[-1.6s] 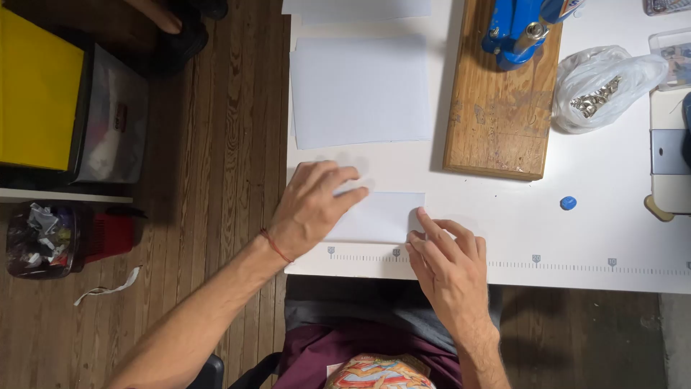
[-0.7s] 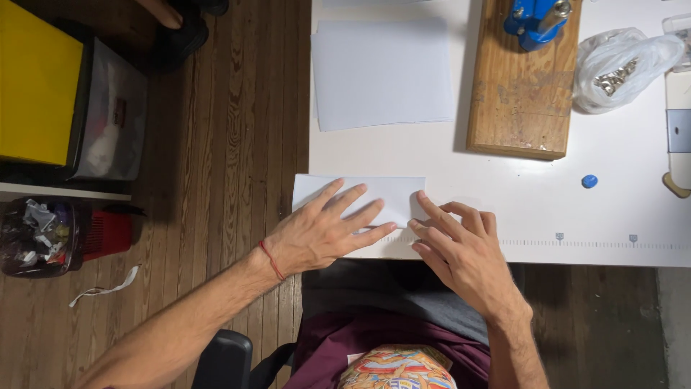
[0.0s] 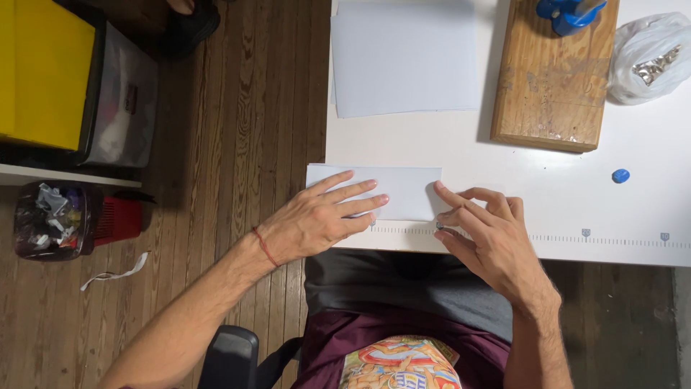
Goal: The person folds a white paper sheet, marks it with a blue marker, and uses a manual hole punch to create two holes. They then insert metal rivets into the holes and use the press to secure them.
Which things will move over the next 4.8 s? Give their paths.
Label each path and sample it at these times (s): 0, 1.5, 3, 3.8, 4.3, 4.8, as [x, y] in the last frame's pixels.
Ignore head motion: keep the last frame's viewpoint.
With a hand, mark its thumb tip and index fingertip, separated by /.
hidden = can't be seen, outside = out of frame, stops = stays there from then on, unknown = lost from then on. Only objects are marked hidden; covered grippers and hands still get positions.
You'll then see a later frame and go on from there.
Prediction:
white paper sheet: [375, 193] [345, 197] stops
small round blue chalk marker: [620, 175] [620, 175] [620, 175] [620, 175] [493, 205] [386, 231]
left hand: [362, 220]/[373, 219] [353, 243]/[367, 223] [359, 259]/[368, 226] [351, 253]/[359, 228] [351, 251]/[358, 231] [357, 253]/[364, 228]
right hand: [440, 235]/[446, 229] [415, 257]/[404, 224] [407, 259]/[398, 230] [626, 161]/[661, 136] [616, 183]/[625, 174] [388, 239]/[390, 231]

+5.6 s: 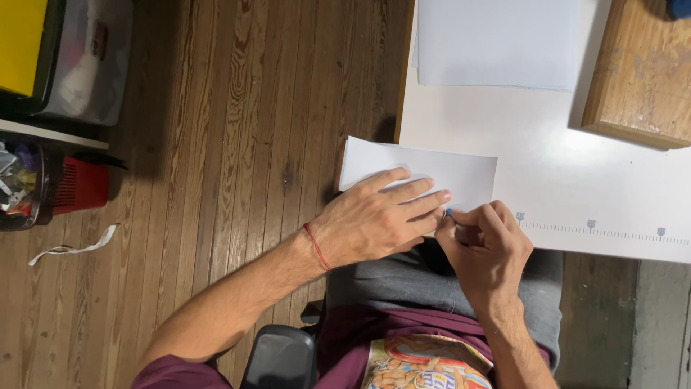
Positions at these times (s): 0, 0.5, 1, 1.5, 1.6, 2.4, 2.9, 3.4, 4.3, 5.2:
white paper sheet: [418, 177] [420, 179] [421, 181] [420, 180] [420, 182] [463, 157] [482, 148] [474, 145] [471, 136] [475, 138]
small round blue chalk marker: [449, 213] [457, 214] [507, 209] [498, 277] [511, 268] [543, 211] [614, 231] [517, 180] [498, 172] [527, 169]
left hand: [426, 238]/[436, 216] [426, 238]/[439, 215] [422, 238]/[436, 217] [417, 240]/[433, 214] [418, 241]/[432, 215] [432, 169]/[397, 57] [476, 139]/[488, 95] [474, 222]/[497, 138] [478, 218]/[488, 127] [483, 227]/[499, 131]
right hand: [455, 217]/[458, 220] [457, 220]/[460, 220] [503, 212]/[505, 201] [485, 271]/[478, 273] [500, 265]/[490, 266] [522, 210]/[521, 203] [576, 236]/[577, 223] [508, 186]/[504, 182] [505, 176]/[497, 181] [523, 182]/[528, 180]

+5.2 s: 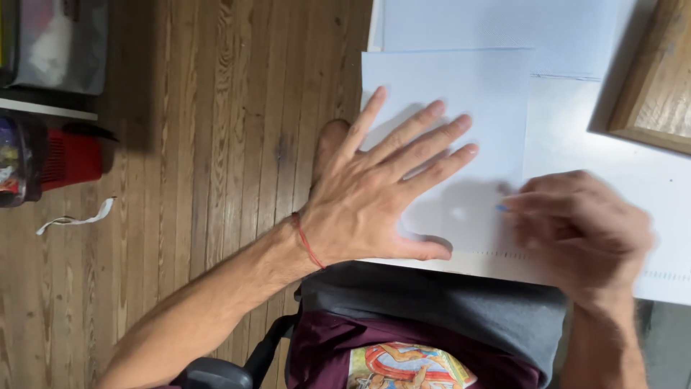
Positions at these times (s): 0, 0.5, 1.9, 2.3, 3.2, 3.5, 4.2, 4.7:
white paper sheet: [445, 151] [440, 145] [439, 140] [438, 140] [429, 156] [428, 168] [457, 161] outside
small round blue chalk marker: [502, 207] [488, 193] [398, 201] [394, 202] [605, 196] [623, 199] [669, 207] [669, 207]
left hand: [453, 258]/[476, 145] [426, 248]/[434, 146] [440, 248]/[430, 135] [439, 251]/[430, 134] [406, 269]/[390, 125] [349, 137]/[345, 81] [427, 94]/[410, 48] [616, 102]/[565, 90]
right hand: [508, 208]/[512, 208] [495, 192]/[501, 187] [406, 205]/[411, 212] [406, 200]/[408, 211] [610, 207]/[620, 190] unknown

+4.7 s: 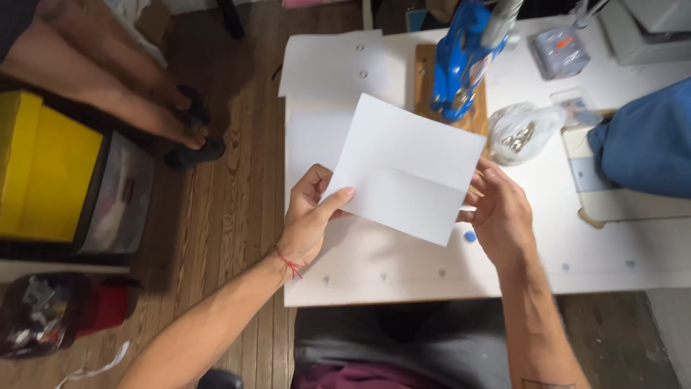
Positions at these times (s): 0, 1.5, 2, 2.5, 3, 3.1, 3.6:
white paper sheet: [406, 170] [421, 134] [420, 135] [428, 123] stops
metal press lever with blue grip: [503, 15] [503, 15] [503, 15] outside outside outside outside
left hand: [354, 189]/[340, 189] [457, 90]/[448, 92] [456, 89]/[454, 87] [465, 83]/[446, 87] [469, 83]/[437, 78] [469, 83]/[433, 72] [467, 88]/[437, 84]
right hand: [480, 174]/[466, 160] [470, 97]/[467, 108] [523, 20]/[530, 4] outside outside outside outside

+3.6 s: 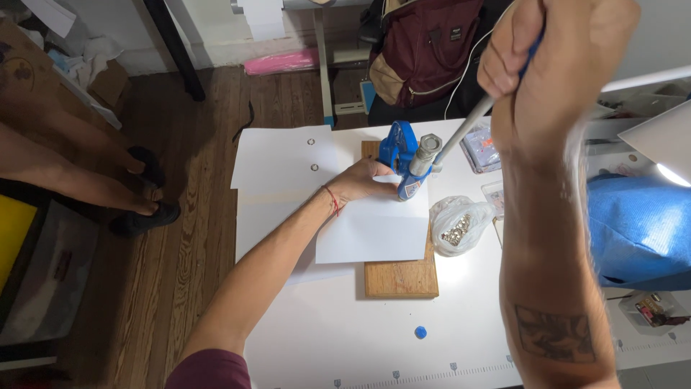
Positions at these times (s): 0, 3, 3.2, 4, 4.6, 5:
white paper sheet: [374, 221] [394, 231] [393, 231] [362, 274] [382, 269] [382, 270]
metal press lever with blue grip: [483, 106] hidden hidden [439, 76] stops
left hand: [405, 190]/[378, 184] [394, 187]/[390, 192] [376, 193]/[369, 200] [373, 251]/[359, 263] [361, 253]/[353, 259] [350, 246]/[354, 223]

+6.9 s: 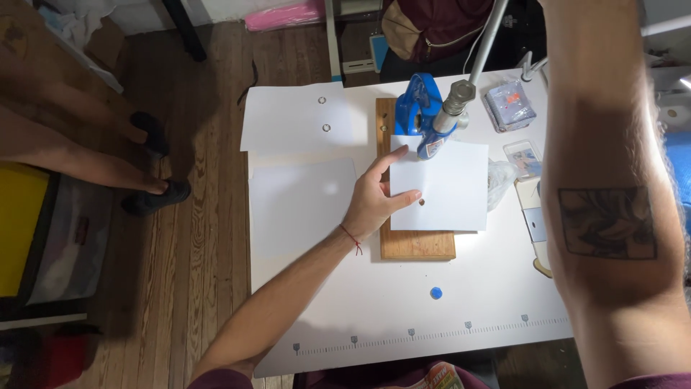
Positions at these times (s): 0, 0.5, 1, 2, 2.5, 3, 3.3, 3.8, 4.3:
white paper sheet: [438, 186] [439, 186] [441, 188] [437, 180] [443, 174] [436, 181] [426, 196] [402, 232] [402, 234]
metal press lever with blue grip: hidden hidden [522, 77] hidden hidden [511, 42] [458, 28] stops
left hand: [420, 195]/[405, 150] [421, 195]/[406, 150] [422, 200]/[407, 155] [416, 204]/[405, 151] [416, 188]/[411, 151] [407, 176]/[405, 147] [400, 186]/[396, 157] [391, 228]/[388, 199] [409, 249]/[401, 227]

